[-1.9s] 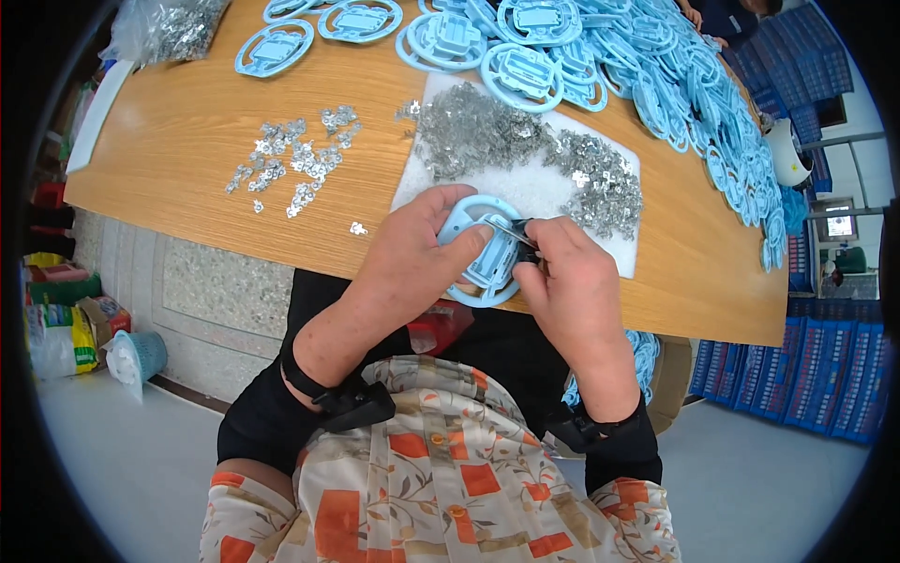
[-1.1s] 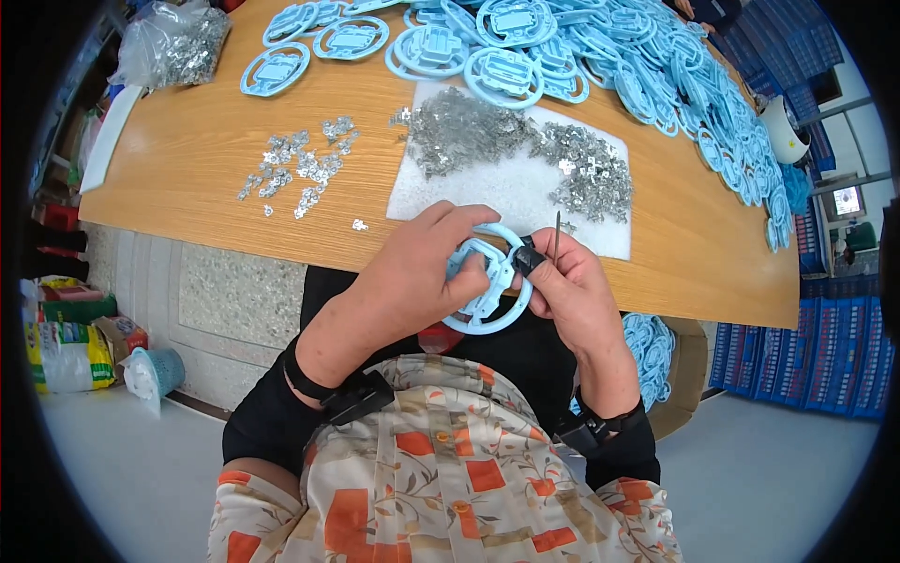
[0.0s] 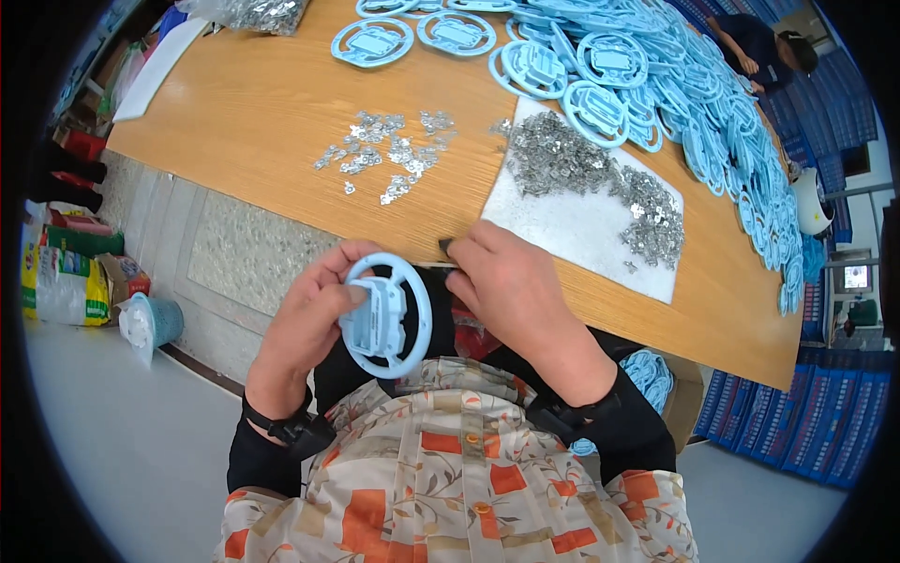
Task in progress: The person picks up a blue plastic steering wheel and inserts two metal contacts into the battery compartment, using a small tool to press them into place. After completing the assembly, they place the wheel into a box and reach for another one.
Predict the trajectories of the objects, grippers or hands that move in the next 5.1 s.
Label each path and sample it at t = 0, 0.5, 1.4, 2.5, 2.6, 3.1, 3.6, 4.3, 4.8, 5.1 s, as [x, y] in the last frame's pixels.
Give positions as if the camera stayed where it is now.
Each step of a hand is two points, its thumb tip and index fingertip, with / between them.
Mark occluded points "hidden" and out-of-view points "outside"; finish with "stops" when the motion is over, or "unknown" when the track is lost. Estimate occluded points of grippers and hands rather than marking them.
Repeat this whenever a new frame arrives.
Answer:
light blue plastic steering wheel: [384, 315] [474, 294] [523, 298] [507, 258] [507, 258] [510, 258] [510, 258] [507, 257] [506, 256] [525, 266]
small thin metal tool: [442, 265] [592, 241] [602, 249] [561, 242] [562, 242] [565, 246] [538, 244] [556, 241] [551, 237] [598, 248]
left hand: [359, 296]/[381, 254] [464, 270]/[479, 235] [551, 276]/[548, 267] [492, 213]/[511, 199] [493, 213]/[512, 199] [497, 213]/[513, 201] [497, 213]/[512, 203] [497, 213]/[510, 202] [497, 212]/[513, 200] [507, 222]/[531, 216]
right hand: [458, 276]/[460, 256] [551, 267]/[551, 255] [576, 276]/[578, 272] [543, 255]/[545, 233] [543, 255]/[545, 233] [569, 274]/[573, 237] [565, 284]/[554, 253] [565, 265]/[561, 254] [563, 262]/[557, 248] [576, 267]/[580, 233]

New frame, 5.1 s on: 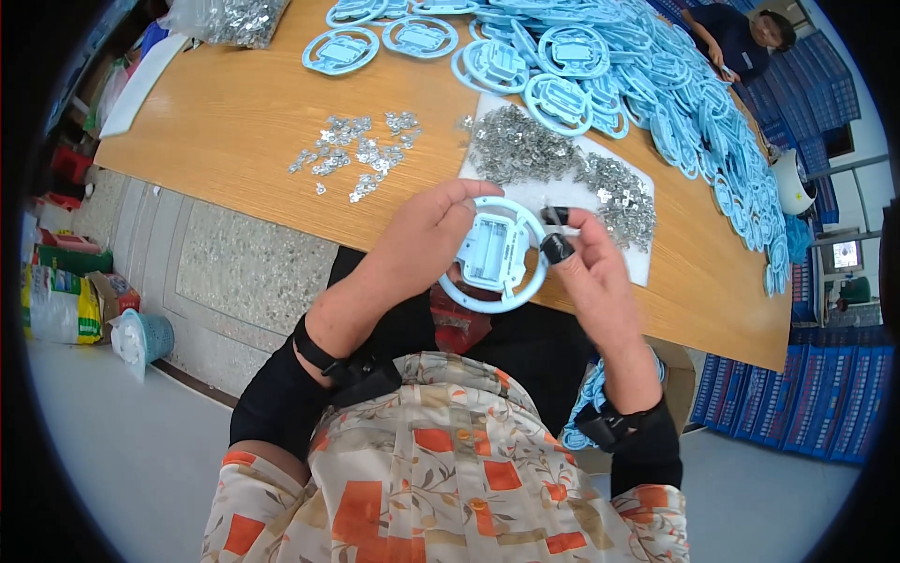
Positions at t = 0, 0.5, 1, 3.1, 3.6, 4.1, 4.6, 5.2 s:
light blue plastic steering wheel: [491, 253] [521, 275] [506, 254] hidden hidden hidden hidden hidden
light blue plastic steering wheel: [340, 51] [340, 51] [340, 51] [427, 60] [527, 203] [538, 236] [520, 262] [478, 272]
small thin metal tool: [561, 229] [606, 227] [598, 253] hidden [624, 225] [618, 242] [598, 248] [533, 191]
left hand: [469, 211]/[495, 204] [509, 253]/[526, 225] [527, 241]/[551, 235] [391, 43]/[402, 46] [509, 171]/[525, 176] [510, 217]/[525, 211] [503, 224]/[511, 208] [491, 236]/[502, 229]
right hand: [540, 249]/[543, 217] [604, 255]/[579, 243] [564, 273]/[575, 242] [681, 341]/[685, 313] [605, 232]/[596, 208] [590, 249]/[576, 245] [571, 263]/[558, 260] [532, 196]/[528, 177]

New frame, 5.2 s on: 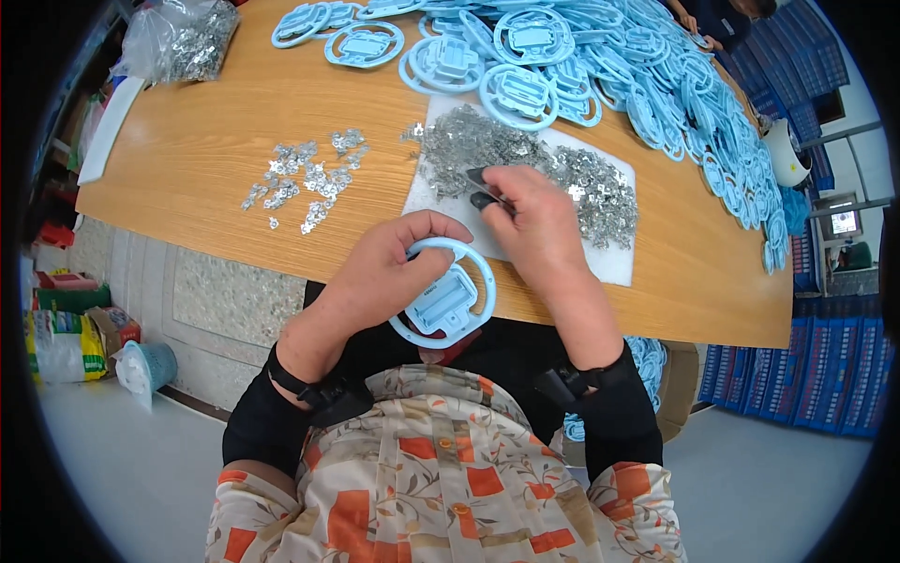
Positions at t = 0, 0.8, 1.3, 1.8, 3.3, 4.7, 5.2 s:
light blue plastic steering wheel: [442, 293] [443, 290] [449, 280] [446, 268] [453, 267] [453, 267] [513, 287]
small thin metal tool: [495, 200] [612, 267] [605, 251] [501, 237] [478, 242] [485, 302] [498, 251]
left hand: [449, 256]/[463, 246] [445, 244]/[466, 238] [441, 231]/[465, 221] [430, 225]/[451, 210] [438, 222]/[449, 209] [460, 232]/[485, 226] [483, 284]/[480, 229]
right hand: [495, 205]/[488, 185] [603, 273]/[608, 256] [582, 268]/[589, 250] [487, 263]/[498, 241] [521, 276]/[500, 253] [487, 319]/[491, 286] [546, 316]/[545, 273]

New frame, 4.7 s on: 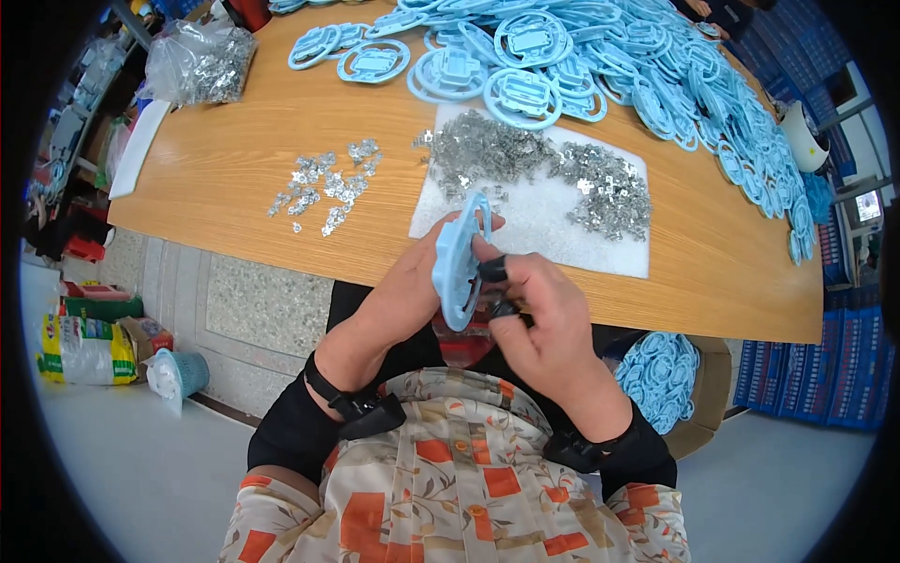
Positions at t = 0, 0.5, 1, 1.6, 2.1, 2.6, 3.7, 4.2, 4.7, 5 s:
light blue plastic steering wheel: [461, 260] [519, 277] [453, 298] [480, 287] [471, 253] [474, 249] [478, 275] [456, 275] [464, 323] [401, 333]
small thin metal tool: [492, 291] [506, 244] [516, 207] [541, 197] [566, 211] [532, 242] [551, 235] [540, 277] [561, 230] [388, 222]
small silver spring contact: hidden hidden hidden [500, 223] [529, 238] hidden hidden hidden hidden hidden
left hand: [464, 224]/[493, 221] [488, 273]/[485, 222] [447, 269]/[460, 251] [488, 233]/[491, 235] [471, 232]/[471, 217] [466, 236]/[455, 207] [466, 256]/[465, 203] [462, 231]/[494, 247] [448, 304]/[468, 273] [393, 316]/[408, 280]
right hand: [495, 309]/[496, 275] [555, 305]/[551, 262] [526, 216]/[522, 195] [515, 235]/[510, 216] [540, 245]/[539, 236] [515, 256]/[525, 235] [524, 260]/[508, 251] [504, 271]/[506, 233] [532, 257]/[528, 232] [400, 229]/[386, 209]

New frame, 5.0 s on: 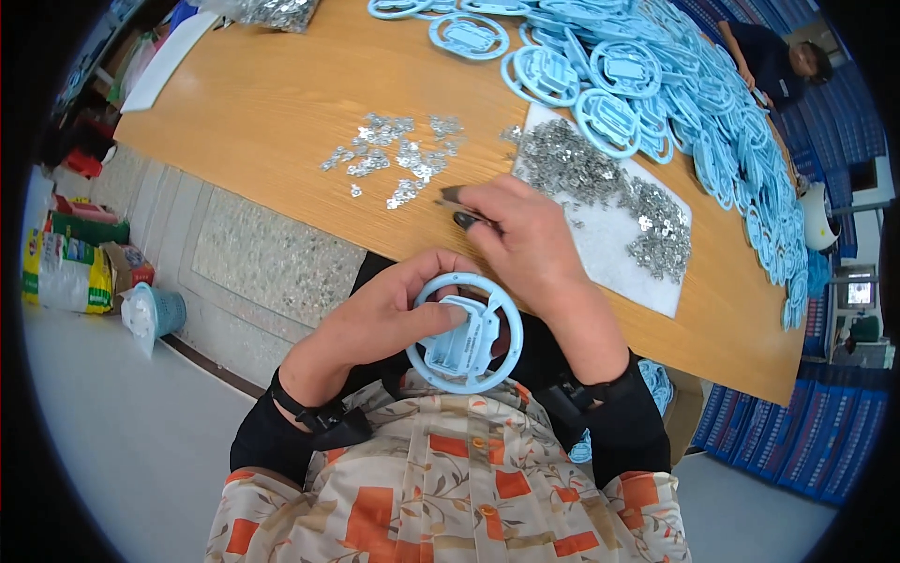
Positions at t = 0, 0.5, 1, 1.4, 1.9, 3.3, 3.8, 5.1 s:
light blue plastic steering wheel: [463, 334] [414, 335] [424, 337] [428, 341] [429, 338] [421, 338] [430, 344] [421, 359]
small thin metal tool: [465, 213] [414, 200] [432, 239] [427, 192] [496, 170] hidden [450, 234] [492, 327]
left hand: [461, 316]/[477, 279] [414, 324]/[432, 286] [428, 325]/[442, 292] [428, 331]/[442, 296] [431, 327]/[447, 295] [424, 327]/[439, 294] [432, 334]/[448, 301] [439, 303]/[451, 314]
right hand: [477, 223]/[466, 198] [447, 208]/[429, 187] [464, 234]/[446, 208] [461, 188]/[442, 169] [499, 184]/[483, 157] [468, 179]/[445, 158] [479, 226]/[457, 209] [502, 317]/[500, 296]

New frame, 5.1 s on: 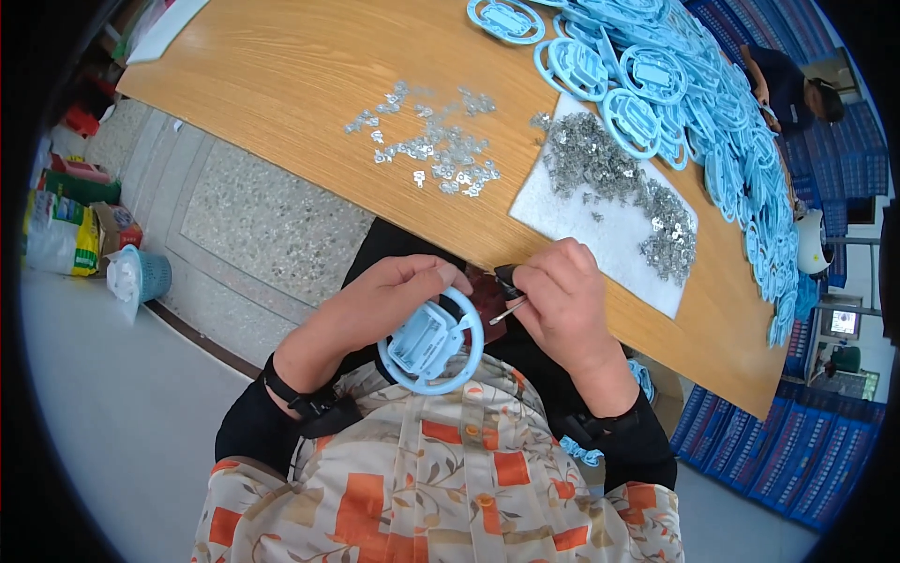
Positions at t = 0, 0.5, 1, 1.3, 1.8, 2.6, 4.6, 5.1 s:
light blue plastic steering wheel: [430, 339] [494, 319] [513, 286] stops
small thin metal tool: [506, 311] [581, 296] [584, 287] [565, 274] [535, 298] [551, 268] [569, 277] hidden
small silver metal contact: [488, 272] [536, 274] hidden hidden hidden hidden hidden hidden
left hand: [454, 282]/[464, 295] [529, 279]/[529, 277] [514, 233]/[522, 237] [514, 228]/[522, 237] [522, 231]/[528, 235] [520, 226]/[527, 233] [518, 228]/[521, 234] [522, 223]/[527, 229]
right hand: [516, 302]/[518, 280] [553, 306]/[558, 283] [562, 295]/[565, 278] [554, 286]/[559, 269] [543, 295]/[553, 276] [559, 310]/[559, 272] [573, 305]/[571, 288] [589, 308]/[578, 279]

